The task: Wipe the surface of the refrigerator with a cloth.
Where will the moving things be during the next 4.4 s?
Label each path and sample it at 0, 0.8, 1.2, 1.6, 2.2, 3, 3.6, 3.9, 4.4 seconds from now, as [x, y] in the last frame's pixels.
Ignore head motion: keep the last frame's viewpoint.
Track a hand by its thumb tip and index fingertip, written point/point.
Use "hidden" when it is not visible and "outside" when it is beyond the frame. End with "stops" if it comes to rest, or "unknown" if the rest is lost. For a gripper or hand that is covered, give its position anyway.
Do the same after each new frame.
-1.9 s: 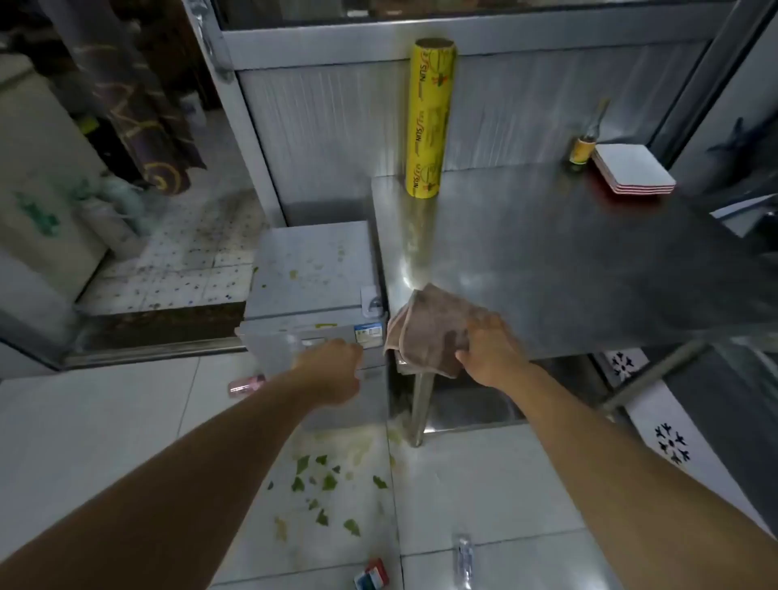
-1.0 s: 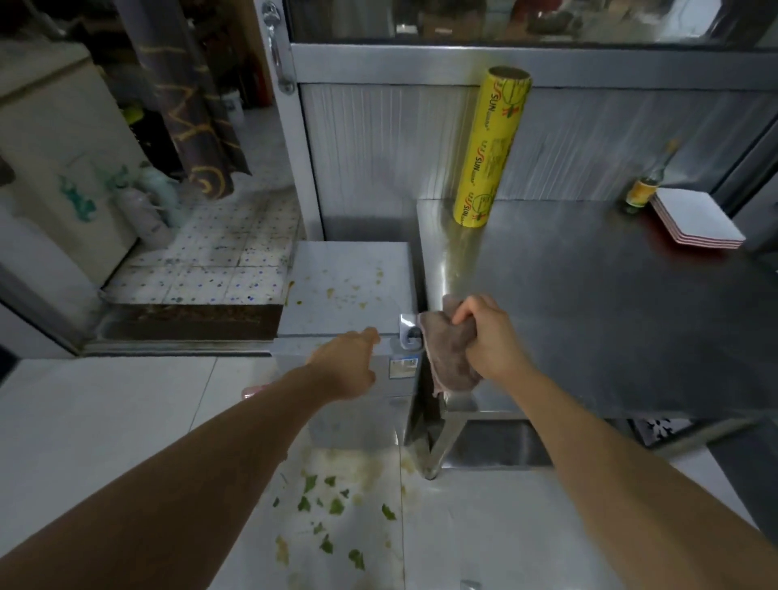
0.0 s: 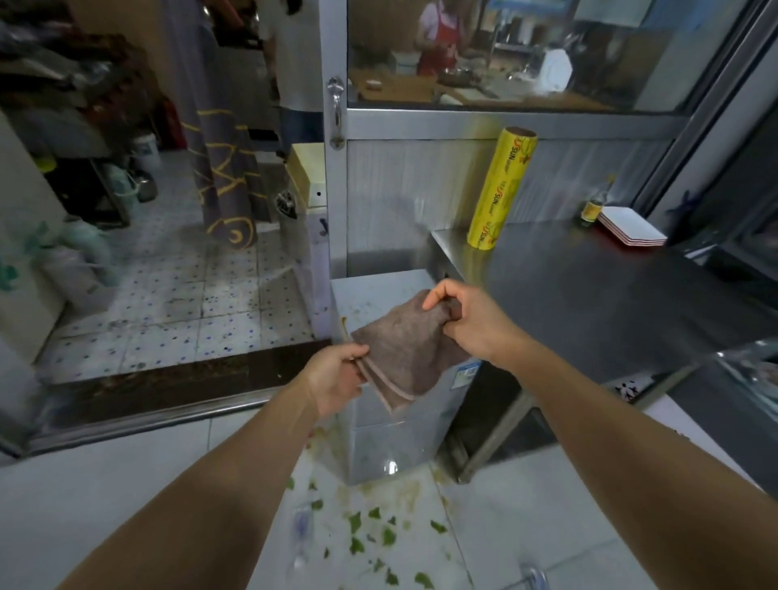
brown cleaning cloth: [407, 348] [451, 357] [444, 342] [447, 345] [435, 336] [431, 306] [428, 305] [418, 284] [381, 291]
left hand: [372, 351]/[380, 349] [436, 356]/[427, 325] [426, 341]/[428, 322] [387, 336]/[400, 325] [392, 323]/[403, 312] [389, 293]/[396, 282] [373, 281]/[382, 272] [371, 282]/[380, 274] [334, 284]/[340, 281]
right hand: [446, 328]/[424, 313] [474, 362]/[470, 330] [459, 351]/[464, 324] [430, 337]/[442, 322] [421, 324]/[438, 310] [419, 294]/[432, 283] [415, 295]/[426, 282] [406, 272]/[412, 267] [365, 285]/[368, 271]

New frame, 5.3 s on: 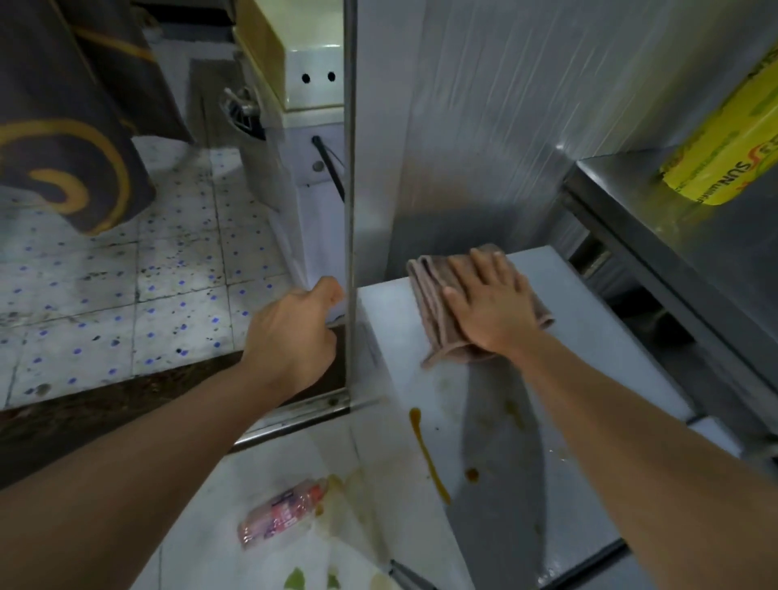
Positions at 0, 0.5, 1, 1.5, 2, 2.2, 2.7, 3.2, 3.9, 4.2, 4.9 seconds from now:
brown cleaning cloth: [472, 304] [403, 329] [502, 358] [524, 389] [616, 373] [581, 425] [517, 368] [465, 440] [522, 563] [641, 469] [689, 538]
left hand: [319, 325]/[336, 294] [300, 333]/[320, 304] [389, 341]/[417, 304] [415, 355]/[428, 327] [419, 377]/[447, 339] [418, 383]/[451, 336] [362, 369]/[405, 345] [357, 375]/[398, 307] [433, 420]/[467, 369] [434, 427]/[469, 386] [515, 464]/[553, 425]
right hand: [446, 284]/[453, 252] [359, 342]/[355, 278] [464, 344]/[478, 294] [484, 383]/[493, 328] [579, 353]/[606, 314] [540, 413]/[551, 354] [480, 350]/[494, 307] [407, 440]/[423, 373] [479, 563]/[494, 472] [614, 444]/[633, 392] [682, 525]/[701, 460]

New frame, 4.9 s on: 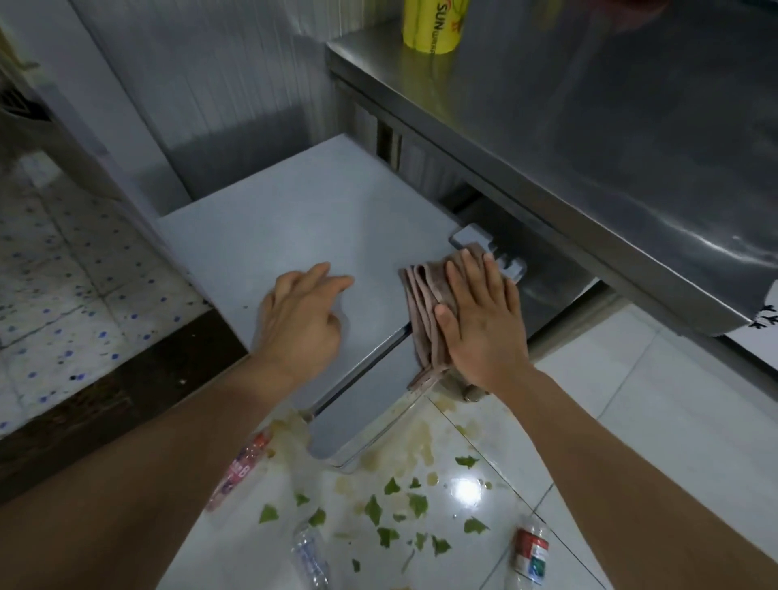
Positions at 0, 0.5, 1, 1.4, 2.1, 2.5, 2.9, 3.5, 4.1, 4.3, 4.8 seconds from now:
brown cleaning cloth: [456, 310] [473, 275] [487, 276] [448, 323] [332, 395] [362, 407] [458, 327] [435, 363] [488, 321] [492, 298] [480, 339]
left hand: [322, 310]/[347, 271] [334, 302]/[360, 263] [320, 349]/[343, 310] [266, 389]/[292, 342] [223, 422]/[234, 360] [252, 432]/[253, 364] [320, 426]/[335, 407] [325, 430]/[339, 410] [324, 458]/[337, 422] [324, 464]/[333, 423] [323, 459]/[335, 446]
right hand: [443, 301]/[457, 254] [459, 262]/[474, 222] [461, 292]/[491, 241] [427, 325]/[439, 281] [274, 414]/[272, 352] [342, 438]/[340, 377] [456, 327]/[449, 280] [424, 368]/[416, 328] [480, 319]/[519, 297] [491, 296]/[532, 267] [468, 336]/[506, 306]

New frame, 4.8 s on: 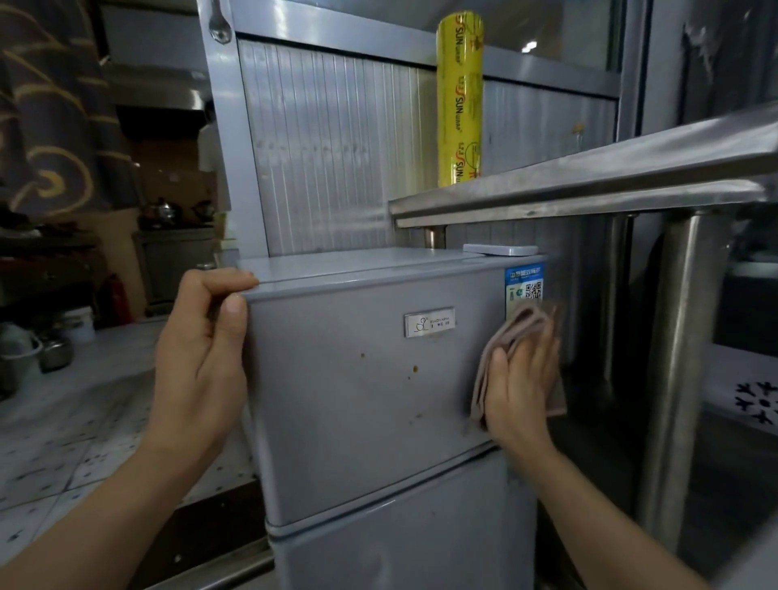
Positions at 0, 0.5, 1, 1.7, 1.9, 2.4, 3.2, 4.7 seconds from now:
brown cleaning cloth: [519, 362] [407, 338] [419, 345] [367, 346] [298, 330] [319, 489] [467, 382] [516, 343]
left hand: [236, 292]/[256, 278] [231, 292]/[258, 286] [223, 290]/[257, 286] [209, 292]/[244, 273] [168, 321]/[199, 282] [184, 426]/[213, 381] [274, 394]/[250, 335] [274, 409]/[261, 370]
right hand: [497, 348]/[541, 307] [359, 342]/[386, 273] [386, 342]/[425, 281] [321, 356]/[336, 288] [241, 352]/[236, 285] [268, 544]/[255, 480] [428, 382]/[473, 323] [503, 334]/[542, 306]

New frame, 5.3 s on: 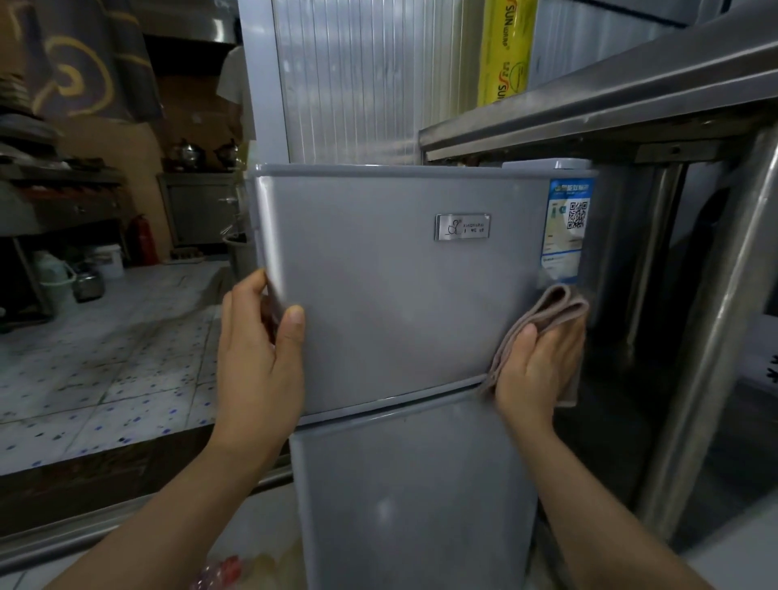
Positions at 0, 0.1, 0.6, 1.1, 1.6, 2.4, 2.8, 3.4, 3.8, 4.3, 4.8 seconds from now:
brown cleaning cloth: [542, 341] [536, 377] [427, 353] [362, 304] [354, 464] [397, 430] [483, 406] [543, 378] [543, 423] [476, 441] [441, 431]
left hand: [296, 302]/[280, 265] [297, 301]/[282, 268] [302, 377]/[293, 333] [233, 400]/[245, 358] [229, 436]/[230, 399] [276, 424]/[294, 409] [307, 403]/[291, 417] [302, 402]/[289, 414] [304, 403]/[293, 416] [311, 462]/[306, 466] [312, 464]/[300, 464]
right hand: [528, 328]/[575, 308] [520, 365]/[563, 353] [369, 362]/[410, 306] [291, 316]/[313, 245] [292, 495]/[279, 439] [337, 439]/[340, 414] [435, 406]/[457, 381] [534, 363]/[576, 343] [542, 409]/[579, 403] [448, 432]/[496, 413] [391, 421]/[438, 378]

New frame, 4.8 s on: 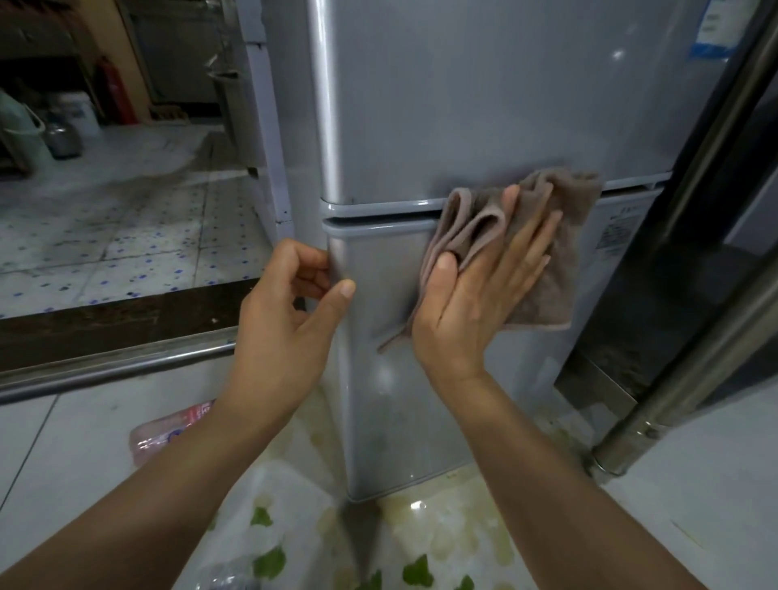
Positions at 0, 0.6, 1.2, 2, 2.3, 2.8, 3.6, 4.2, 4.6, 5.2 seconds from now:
brown cleaning cloth: [511, 253] [406, 283] [398, 298] [478, 374] [532, 320] [575, 299] [551, 383] [358, 477] [321, 455] [382, 498]
left hand: [351, 279]/[340, 273] [268, 321]/[279, 297] [289, 336]/[298, 312] [360, 320]/[348, 323] [355, 322]/[348, 325] [357, 322]/[352, 325] [377, 384]/[342, 346] [360, 449]/[375, 423] [266, 445]/[308, 388] [306, 462]/[299, 431]
right hand: [447, 239]/[513, 188] [326, 287]/[344, 229] [328, 329]/[325, 274] [441, 368]/[487, 325] [518, 299]/[567, 273] [581, 278]/[624, 269] [566, 356]/[553, 337] [337, 544]/[392, 366] [411, 416]/[381, 453] [428, 483]/[420, 437]

